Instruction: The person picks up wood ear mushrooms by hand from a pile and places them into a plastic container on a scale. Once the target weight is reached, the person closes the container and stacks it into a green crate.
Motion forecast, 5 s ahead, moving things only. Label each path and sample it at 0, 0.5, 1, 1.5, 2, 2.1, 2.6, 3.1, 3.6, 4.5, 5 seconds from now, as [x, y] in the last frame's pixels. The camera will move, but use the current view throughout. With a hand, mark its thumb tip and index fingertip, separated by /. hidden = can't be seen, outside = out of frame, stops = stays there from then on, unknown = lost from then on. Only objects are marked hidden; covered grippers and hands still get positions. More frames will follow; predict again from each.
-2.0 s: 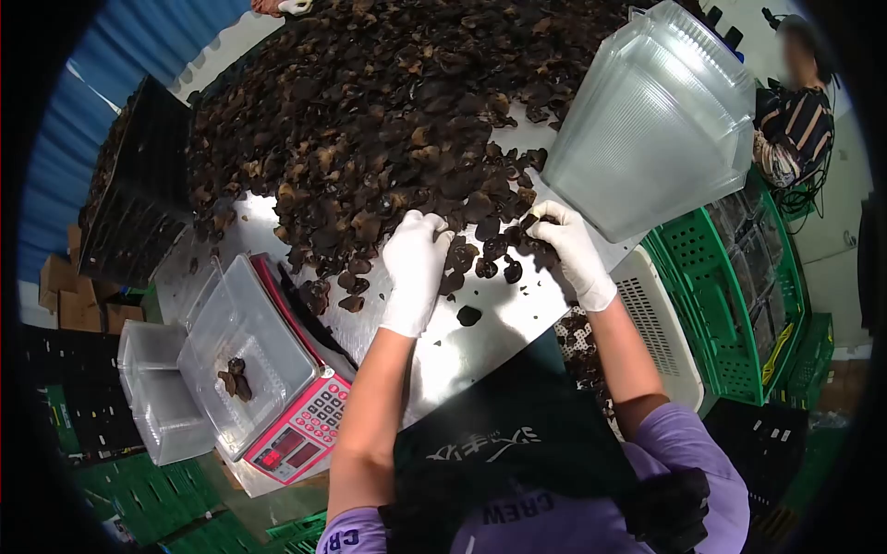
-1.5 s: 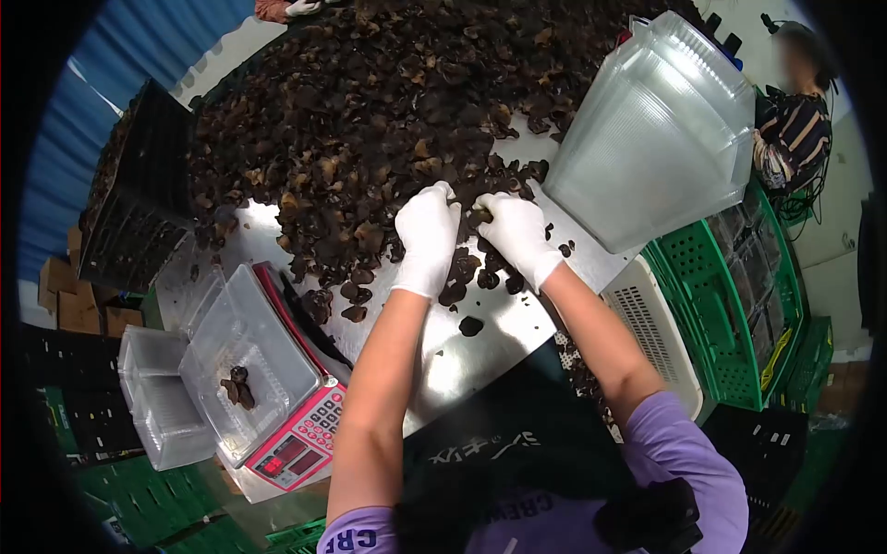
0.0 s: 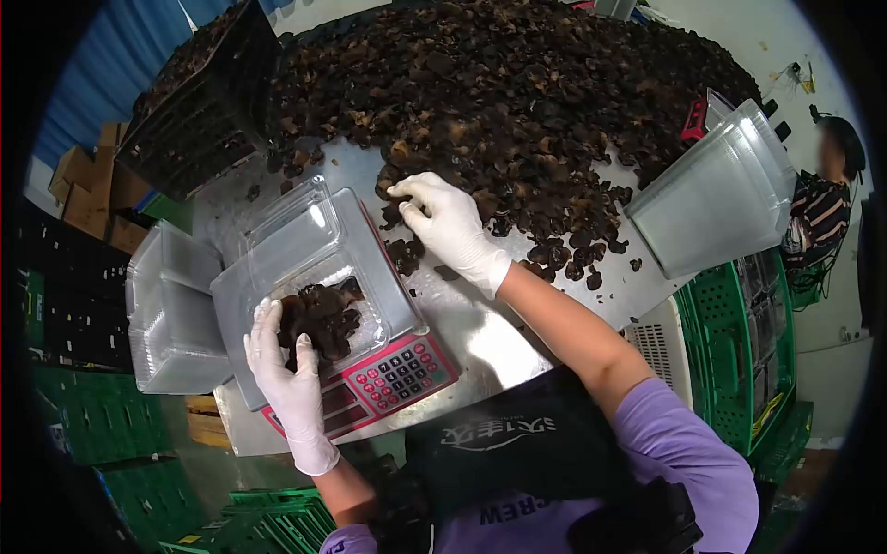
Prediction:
handful of dark wood ear mushrooms: hidden hidden hidden hidden hidden hidden hidden [478, 297] [514, 300] [494, 298] [507, 297]
left hand: [299, 344]/[275, 304] [291, 346]/[266, 321] [524, 347]/[508, 304] [523, 354]/[507, 319] [518, 352]/[504, 317] [518, 348]/[505, 318] [507, 248]/[500, 229] [472, 272]/[494, 279] [525, 304]/[512, 285] [505, 299]/[502, 295] [512, 303]/[508, 297]
right hand: [403, 209]/[393, 192] [407, 202]/[408, 176] [511, 227]/[505, 199] [441, 278]/[435, 266] [546, 266]/[539, 240] [530, 218]/[530, 189] [586, 226]/[588, 224] [545, 250]/[536, 235] [630, 299]/[626, 295] [571, 315]/[575, 279] [546, 303]/[547, 294]

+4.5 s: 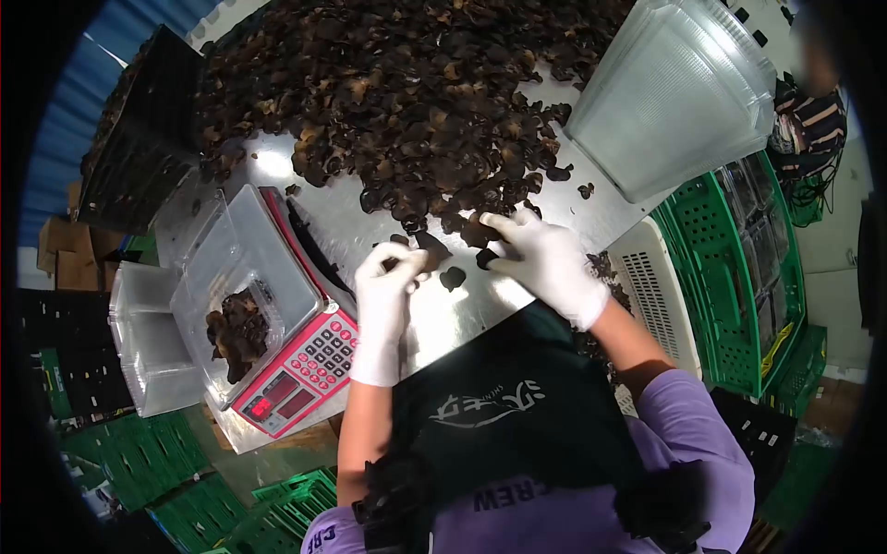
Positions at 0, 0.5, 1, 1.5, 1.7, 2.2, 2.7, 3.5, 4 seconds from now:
handful of dark wood ear mushrooms: [412, 258] [434, 253] [409, 201] [284, 276] [200, 335] [234, 335] stops
handful of dark wood ear mushrooms: hidden [475, 254] [476, 184] [480, 189] [394, 208] [243, 291] [245, 302] [238, 308] [238, 308]
left hand: [415, 259]/[412, 254] [436, 259]/[429, 254] [414, 206]/[403, 191] [283, 270]/[272, 260] [199, 329]/[190, 326] [223, 359]/[196, 328] [196, 319]/[185, 312] [448, 285]/[443, 265] [380, 199]/[373, 199]
right hand: [500, 264]/[496, 222] [471, 254]/[472, 243] [467, 187]/[467, 173] [446, 183]/[452, 181] [338, 214]/[336, 212] [209, 322]/[203, 310] [216, 318]/[195, 298] [517, 234]/[510, 219] [501, 183]/[488, 164]

